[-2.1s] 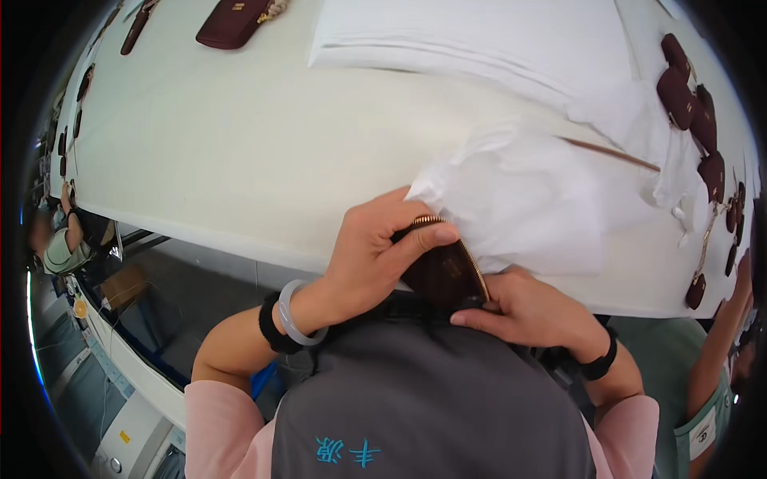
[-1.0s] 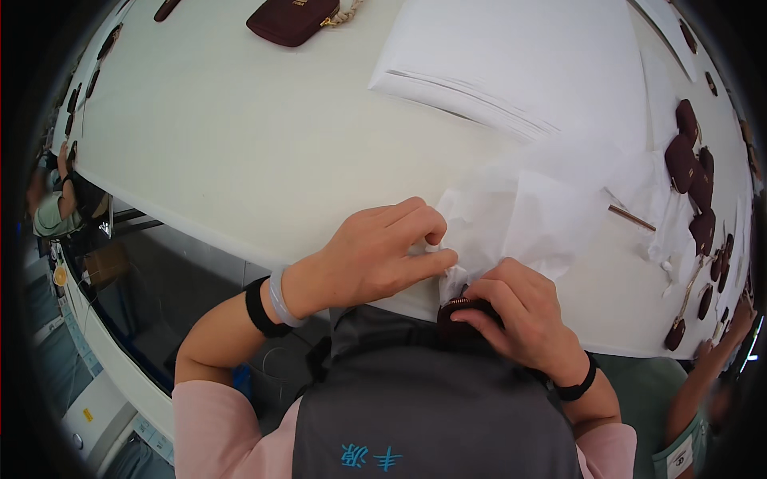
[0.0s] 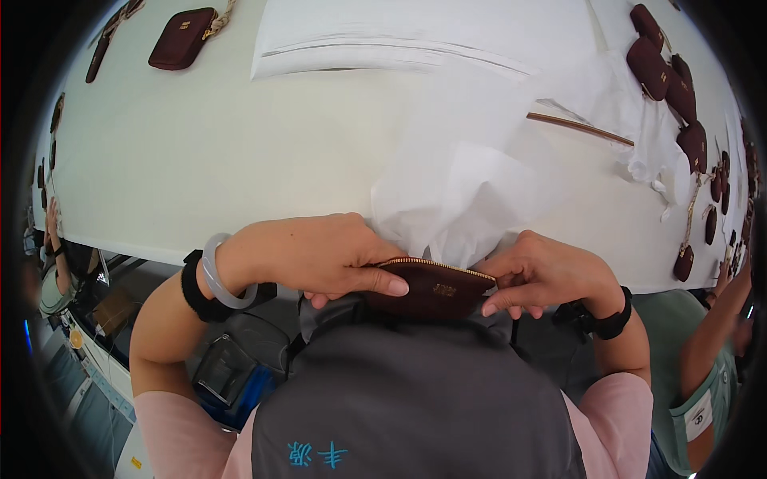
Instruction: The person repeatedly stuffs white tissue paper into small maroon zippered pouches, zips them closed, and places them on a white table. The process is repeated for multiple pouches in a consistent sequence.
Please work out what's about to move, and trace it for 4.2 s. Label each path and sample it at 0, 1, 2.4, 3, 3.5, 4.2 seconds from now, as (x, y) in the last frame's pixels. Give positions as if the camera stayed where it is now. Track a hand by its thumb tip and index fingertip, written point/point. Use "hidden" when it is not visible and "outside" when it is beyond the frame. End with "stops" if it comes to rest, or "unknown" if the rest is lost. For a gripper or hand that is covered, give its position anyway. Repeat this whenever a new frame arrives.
maroon zippered pouch: (429, 290) (394, 239) (451, 81) (428, 109) (479, 200) (444, 303)
white tissue paper sheet: (461, 192) (500, 139) (627, 150) (590, 155) (721, 101) (638, 210)
left hand: (404, 292)/(383, 291) (363, 167)/(382, 186) (412, 242)/outside (463, 51)/outside (476, 238)/(485, 11) (468, 347)/(511, 250)
right hand: (483, 310)/(473, 295) (431, 252)/(471, 288) (546, 124)/(526, 320) (527, 142)/(433, 287) (570, 298)/(648, 195) (506, 417)/(456, 283)

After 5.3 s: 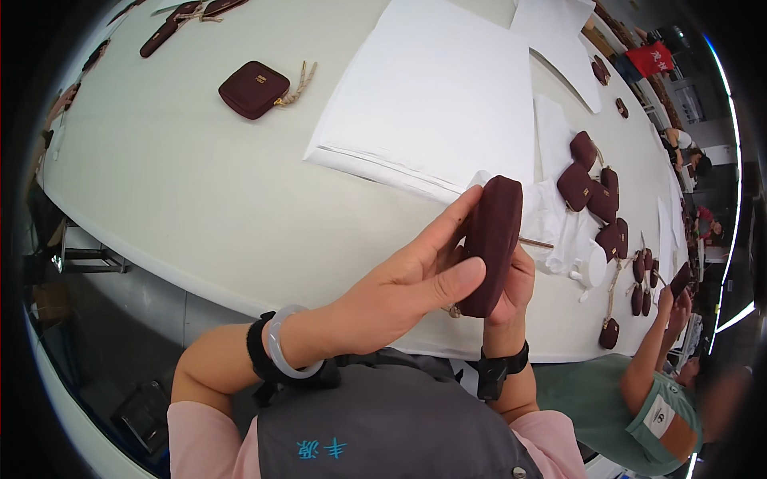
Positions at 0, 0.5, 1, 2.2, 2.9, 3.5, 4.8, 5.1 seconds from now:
maroon zippered pouch: (491, 244) (469, 233) (431, 215) (406, 222) (379, 310) (375, 325) (388, 334) (405, 293)
white tissue paper sheet: (481, 183) hidden hidden (472, 176) (349, 235) (368, 247) (419, 271) (431, 244)
left hand: (477, 258)/(480, 196) (478, 313)/(491, 196) (413, 179)/(436, 180) (385, 261)/(355, 174) (354, 304)/(347, 272) (320, 275)/(312, 253) (399, 310)/(374, 294) (395, 255)/(378, 230)
right hand: (513, 224)/(492, 200) (494, 222)/(470, 201) (469, 187)/(436, 174) (451, 246)/(445, 223) (410, 278)/(404, 265) (418, 300)/(416, 298) (403, 349)/(414, 361) (428, 294)/(421, 324)

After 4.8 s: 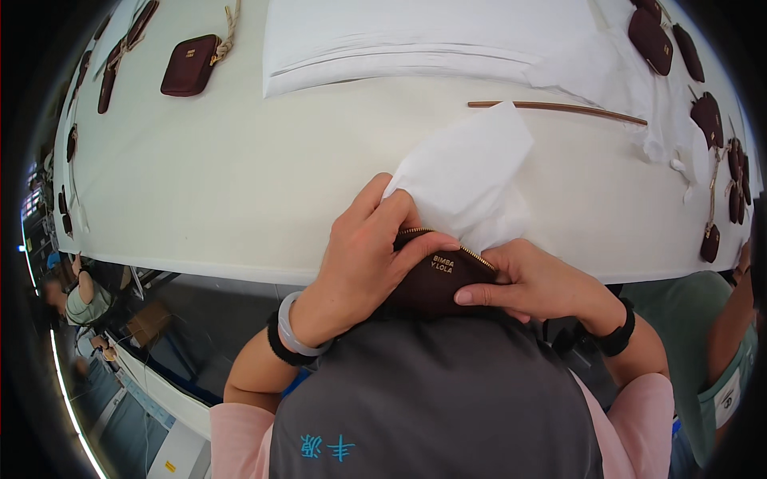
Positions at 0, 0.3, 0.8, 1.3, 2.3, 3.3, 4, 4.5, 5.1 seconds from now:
maroon zippered pouch: (436, 275) (442, 223) (408, 159) (427, 156) (383, 194) (376, 219) (394, 254) (400, 277) (342, 203)
white tissue paper sheet: (465, 180) (469, 139) (515, 92) (531, 67) (518, 125) (467, 226) (487, 237) (485, 274) (441, 196)
left hand: (447, 239)/(406, 226) (399, 178)/(378, 142) (425, 171)/(407, 126) (448, 217)/(377, 82) (383, 168)/(352, 107) (455, 249)/(421, 152) (445, 316)/(433, 181) (453, 331)/(469, 202) (384, 213)/(361, 64)
right hand: (457, 294)/(479, 302) (479, 215)/(479, 256) (446, 195)/(450, 230) (517, 165)/(497, 112) (583, 144)/(552, 93) (466, 320)/(425, 223) (487, 252)/(472, 220) (461, 333)/(441, 244) (455, 223)/(415, 149)

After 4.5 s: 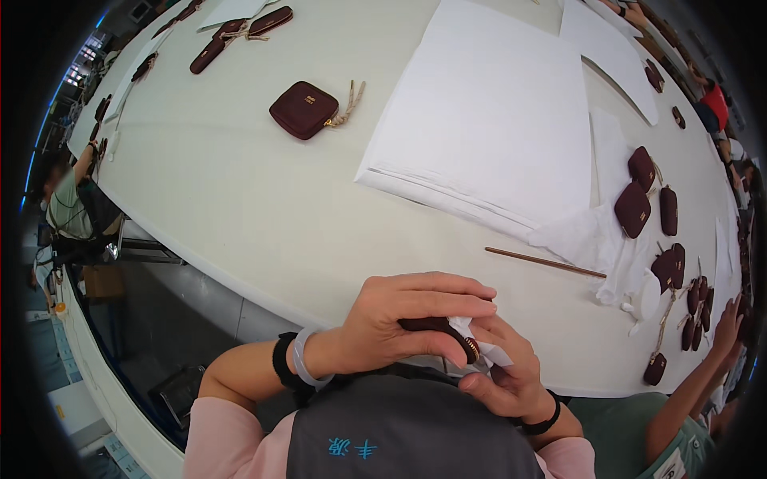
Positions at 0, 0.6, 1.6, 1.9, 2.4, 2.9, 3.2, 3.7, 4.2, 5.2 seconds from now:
maroon zippered pouch: (437, 334) (418, 286) (421, 273) (419, 265) (378, 266) (366, 258) (372, 262) (374, 244) (387, 218) (406, 190)
white tissue paper sheet: (477, 346) (464, 300) (456, 274) (463, 288) (386, 259) (367, 261) (372, 261) (381, 243) hidden hidden
left hand: (458, 369)/(483, 305) (444, 298)/(452, 214) (448, 306)/(427, 211) (447, 276)/(418, 192) (305, 228)/(385, 194) (275, 221)/(358, 204) (286, 221)/(365, 209) (313, 195)/(371, 194) (348, 168)/(391, 176) (395, 182)/(408, 162)
right hand: (453, 381)/(458, 324) (467, 316)/(458, 270) (515, 308)/(477, 233) (481, 319)/(478, 208) (426, 322)/(422, 303) (428, 321)/(426, 297) (393, 345)/(385, 302) (397, 326)/(403, 292) (397, 243)/(409, 268) (433, 243)/(422, 234)

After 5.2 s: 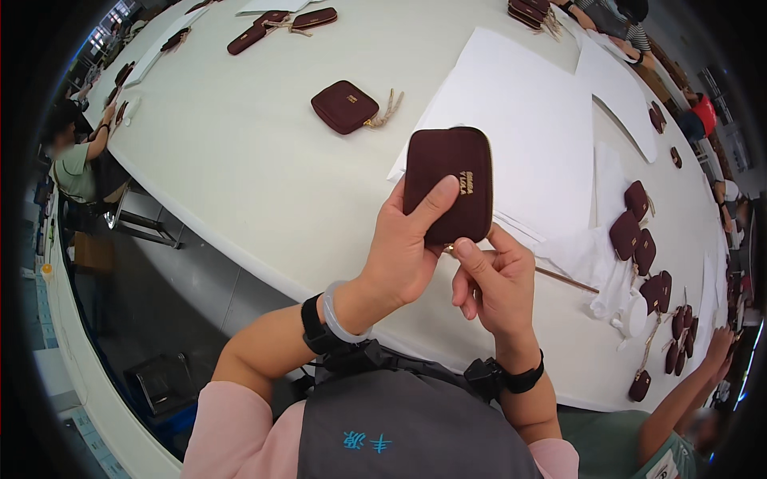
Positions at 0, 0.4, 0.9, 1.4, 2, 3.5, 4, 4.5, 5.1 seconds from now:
maroon zippered pouch: (448, 186) (453, 187) (467, 186) (473, 197) (454, 208) (451, 303) (458, 282) (459, 291) (469, 258)
white tissue paper sheet: hidden hidden hidden (492, 141) (478, 159) (463, 302) (475, 264) hidden hidden
left hand: (444, 176)/(449, 164) (476, 200)/(454, 164) (453, 176)/(460, 162) (483, 216)/(471, 176) (477, 228)/(448, 188) (469, 325)/(481, 267) (479, 302)/(481, 244) (479, 289)/(470, 261) (488, 276)/(491, 230)
right hand: (468, 233)/(455, 227) (476, 218)/(451, 248) (496, 214)/(458, 234) (491, 235)/(479, 225) (470, 252)/(452, 275) (474, 316)/(466, 292) (486, 288)/(482, 260) (479, 279)/(477, 255) (493, 282)/(487, 234)

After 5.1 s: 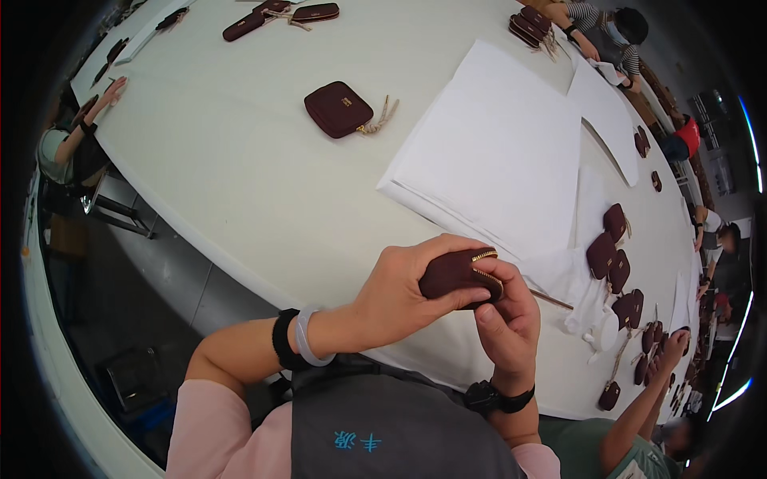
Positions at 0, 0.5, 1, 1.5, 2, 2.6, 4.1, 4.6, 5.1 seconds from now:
maroon zippered pouch: (460, 277) (473, 258) (443, 265) (422, 252) (441, 302) (428, 328) stops
white tissue paper sheet: (494, 150) (494, 150) (494, 150) (494, 150) (494, 150) (494, 150) (494, 155) (514, 136) (519, 146)
left hand: (478, 296)/(484, 251) (481, 297)/(471, 214) (450, 233)/(448, 218) (431, 238)/(418, 199) (418, 296)/(420, 256) (501, 204)/(506, 195) (532, 230)/(533, 222) (481, 173)/(511, 161) (446, 282)/(448, 274)
right hand: (484, 303)/(479, 254) (518, 249)/(510, 232) (469, 256)/(459, 240) (445, 253)/(431, 234) (478, 268)/(474, 249) (527, 227)/(526, 206) (541, 205)/(541, 195) (534, 211)/(540, 196) (500, 227)/(529, 186)

